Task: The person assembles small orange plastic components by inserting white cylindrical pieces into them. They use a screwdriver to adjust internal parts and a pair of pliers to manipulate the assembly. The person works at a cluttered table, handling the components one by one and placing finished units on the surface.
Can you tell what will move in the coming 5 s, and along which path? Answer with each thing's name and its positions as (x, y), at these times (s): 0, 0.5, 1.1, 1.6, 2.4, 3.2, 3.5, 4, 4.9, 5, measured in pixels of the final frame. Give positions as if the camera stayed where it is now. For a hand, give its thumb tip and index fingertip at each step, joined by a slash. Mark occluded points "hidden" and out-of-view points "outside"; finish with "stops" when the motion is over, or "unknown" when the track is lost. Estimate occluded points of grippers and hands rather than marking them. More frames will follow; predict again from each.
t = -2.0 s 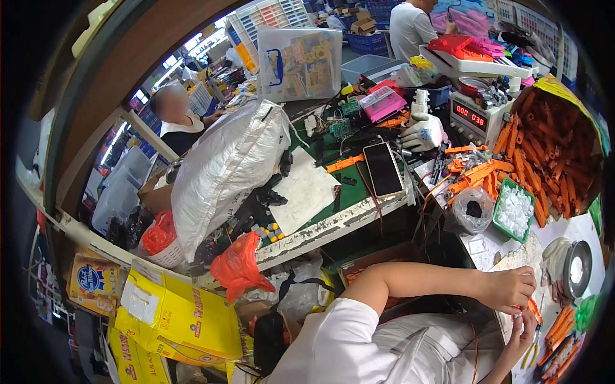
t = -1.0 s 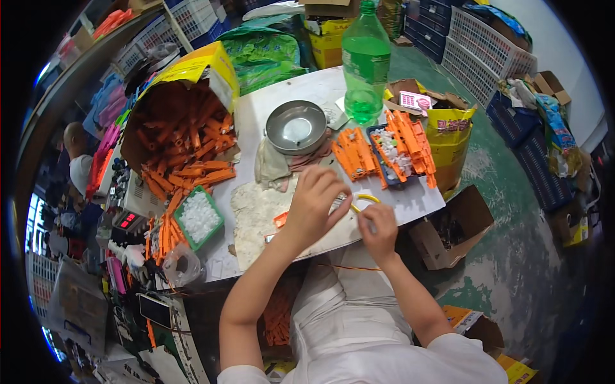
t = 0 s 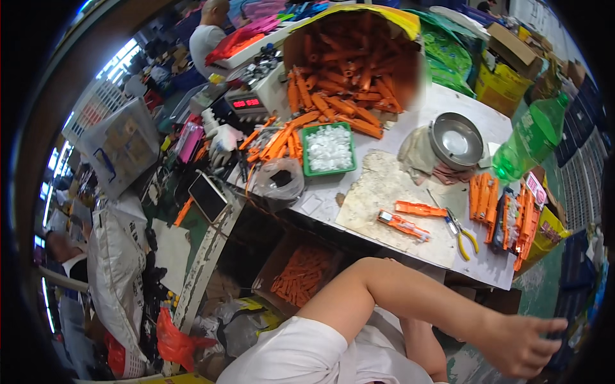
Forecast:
small white plastic piece: hidden hidden hidden hidden (361, 219) (364, 223) (363, 223) (361, 225) (376, 234) (383, 235)
left hand: (528, 371)/(537, 365) (484, 364)/(495, 356) (325, 154)/(325, 152) (335, 146)/(332, 147) (349, 226)/(364, 231) (360, 233)/(372, 237) (360, 233)/(371, 238) (357, 238)/(366, 234) (362, 243)/(374, 238) (371, 241)/(382, 234)
right hand: (406, 270)/(400, 271) (401, 265)/(395, 268) (425, 243)/(414, 236) (413, 222)/(398, 210) (375, 229)/(378, 219) (375, 233)/(377, 224) (373, 234)/(376, 224) (372, 234)/(373, 227) (392, 235)/(389, 224) (400, 234)/(395, 223)

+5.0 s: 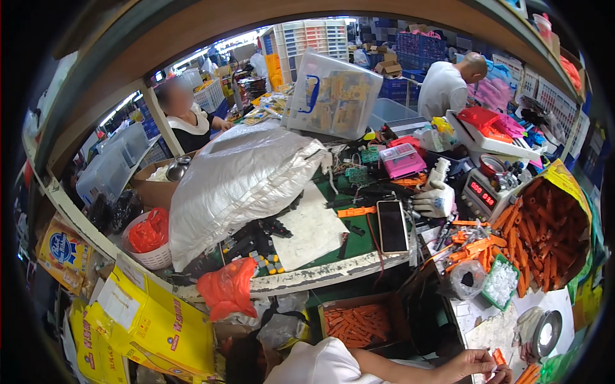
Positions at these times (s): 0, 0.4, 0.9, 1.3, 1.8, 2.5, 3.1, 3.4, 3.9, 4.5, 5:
orange housing cover: (500, 357) (500, 357) (500, 357) (500, 357) (500, 357) (500, 357) (500, 357) (497, 360) outside (486, 363) (483, 366)
small white plastic piece: (495, 367) outside (485, 378) (481, 370) hidden hidden hidden (491, 380) (491, 380) hidden hidden
left hand: (490, 366)/(494, 366) (493, 381)/(494, 383) (476, 375)/(477, 377) (473, 370)/(473, 370) (476, 361)/(486, 355) (465, 372)/(478, 364) (464, 372)/(477, 364) (466, 369)/(480, 361) (475, 349)/(491, 337) (473, 358)/(489, 345) (474, 358)/(484, 352)
right hand: (501, 372)/(499, 363) outside (485, 380)/(485, 377) (477, 375)/(484, 374) (487, 363)/(492, 361) (484, 367)/(489, 364) (484, 364)/(488, 362) (498, 364)/(506, 356) outside (481, 374)/(494, 363) (482, 379)/(490, 371)

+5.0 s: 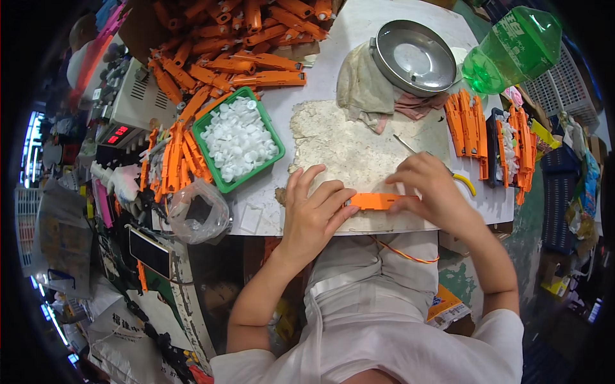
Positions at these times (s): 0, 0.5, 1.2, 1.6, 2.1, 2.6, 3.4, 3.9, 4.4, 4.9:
orange housing half with motor: (377, 204) (380, 207) (391, 213) (392, 252) (392, 258) (384, 239) (377, 219) (435, 125) (419, 108) (418, 108)
orange housing cover: (377, 201) (380, 203) (391, 209) (391, 249) (392, 255) (385, 236) (377, 215) (436, 123) (421, 106) (419, 106)
small white plastic piece: hidden hidden (440, 206) (433, 229) (403, 242) (377, 194) (351, 175) (431, 75) (414, 68) (414, 69)
power plug with orange twisted wire: hidden hidden hidden hidden (445, 263) (436, 235) (402, 257) (445, 175) (430, 151) (428, 150)
left hand: (352, 211)/(352, 194) (350, 212)/(352, 195) (358, 222)/(354, 209) (370, 264)/(361, 250) (391, 280)/(393, 262) (386, 263)/(397, 248) (400, 240)/(394, 221) (370, 188)/(350, 159) (368, 185)/(366, 170) (367, 185)/(367, 174)
right hand: (397, 210)/(396, 191) (401, 200)/(414, 191) (421, 217)/(419, 198) (445, 248)/(419, 240) (462, 238)/(460, 219) (443, 217)/(442, 212) (383, 259)/(406, 243) (426, 164)/(437, 167) (415, 140)/(428, 149) (415, 139)/(427, 149)

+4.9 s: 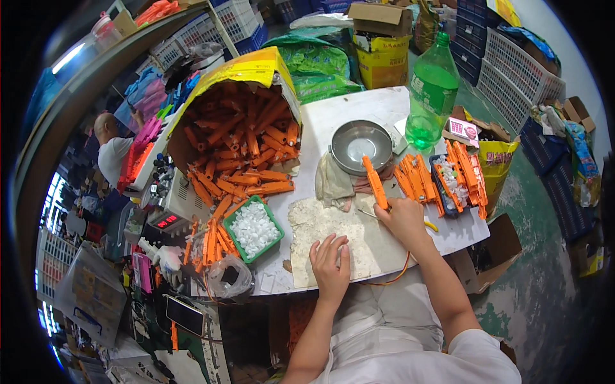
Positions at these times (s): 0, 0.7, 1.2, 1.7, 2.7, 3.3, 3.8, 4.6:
power plug with orange twisted wire: (388, 211) (396, 203) (365, 307) (410, 303) (376, 312) (384, 301) stops
assembled orange plastic unit: hidden hidden hidden hidden (342, 272) (365, 260) (365, 263) (363, 267)
left hand: (345, 247)/(344, 240) (351, 243)/(349, 236) (352, 246)/(349, 237) (252, 173)/(255, 169) (346, 311)/(339, 305) (173, 310)/(167, 310) (165, 319)/(166, 316) (164, 323)/(163, 322)
right hand: (376, 207)/(390, 211) (380, 202)/(386, 202) (343, 321)/(351, 310) (397, 293)/(402, 301) (372, 290)/(369, 297) (380, 279)/(380, 287) (379, 282)/(379, 290) (377, 284)/(378, 293)

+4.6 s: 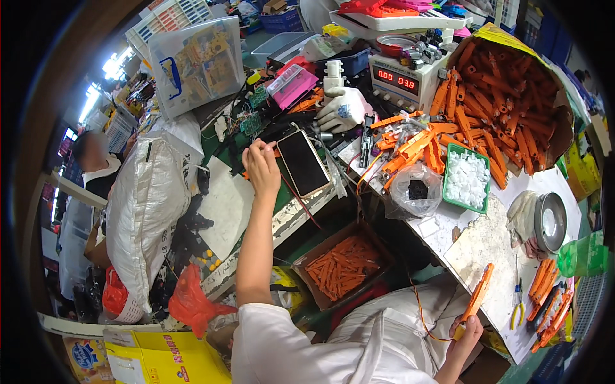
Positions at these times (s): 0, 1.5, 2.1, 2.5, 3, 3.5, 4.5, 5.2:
power plug with orange twisted wire: (458, 332) (457, 331) (457, 333) (459, 326) (471, 323) (476, 318) (467, 314) (524, 280)
assembled orange plastic unit: (479, 293) (476, 292) (473, 294) (471, 283) (481, 285) (489, 280) (480, 274) (538, 253)
left hand: (268, 146)/(266, 145) (298, 176)/(301, 176) (430, 295)/(438, 274) (481, 302)/(482, 279) (489, 303)/(493, 282) (493, 295)/(497, 269) (486, 291)/(488, 267) (494, 249)/(494, 236)
right hand: (474, 315)/(461, 319) (471, 315)/(459, 315) (451, 321)/(453, 322) (449, 314)/(466, 314) (462, 312)/(474, 310) (470, 304)/(479, 307) (462, 301)/(471, 305) (525, 266)/(522, 278)

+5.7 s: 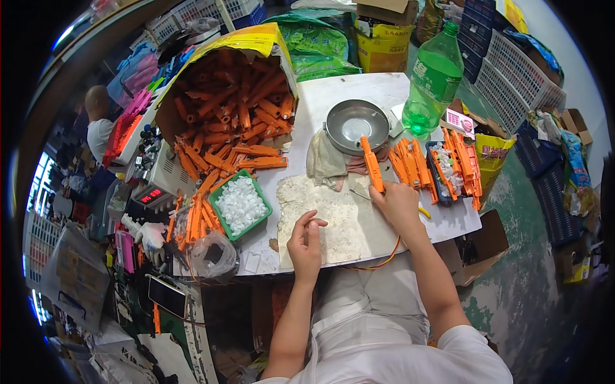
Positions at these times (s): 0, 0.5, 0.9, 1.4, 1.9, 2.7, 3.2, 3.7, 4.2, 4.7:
power plug with orange twisted wire: (383, 195) (380, 193) (363, 240) hidden hidden hidden hidden hidden hidden hidden
assembled orange plastic unit: (372, 164) (370, 163) (339, 209) (334, 255) (330, 269) (337, 275) (341, 276) (343, 275) (346, 277) (345, 270)
blue-handled screwdriver: (361, 196) (361, 196) (361, 196) (361, 196) (376, 217) (367, 261) (374, 264) (379, 276) (380, 280) (377, 288)
left hand: (313, 222)/(315, 212) (314, 221)/(316, 212) (327, 225)/(325, 206) (339, 255)/(339, 238) (337, 272)/(336, 252) (345, 282)/(343, 256) (350, 286)/(349, 260) (355, 285)/(351, 257) (353, 288)/(354, 261) (350, 275)/(350, 251)
right hand: (370, 188)/(385, 194) (368, 187)/(381, 192) (345, 239)/(353, 233) (408, 252)/(416, 240) (375, 237)/(381, 230) (377, 261)/(370, 258) (384, 267)/(380, 258) (389, 273)/(381, 284) (386, 282)/(381, 280) (384, 288)/(378, 291)

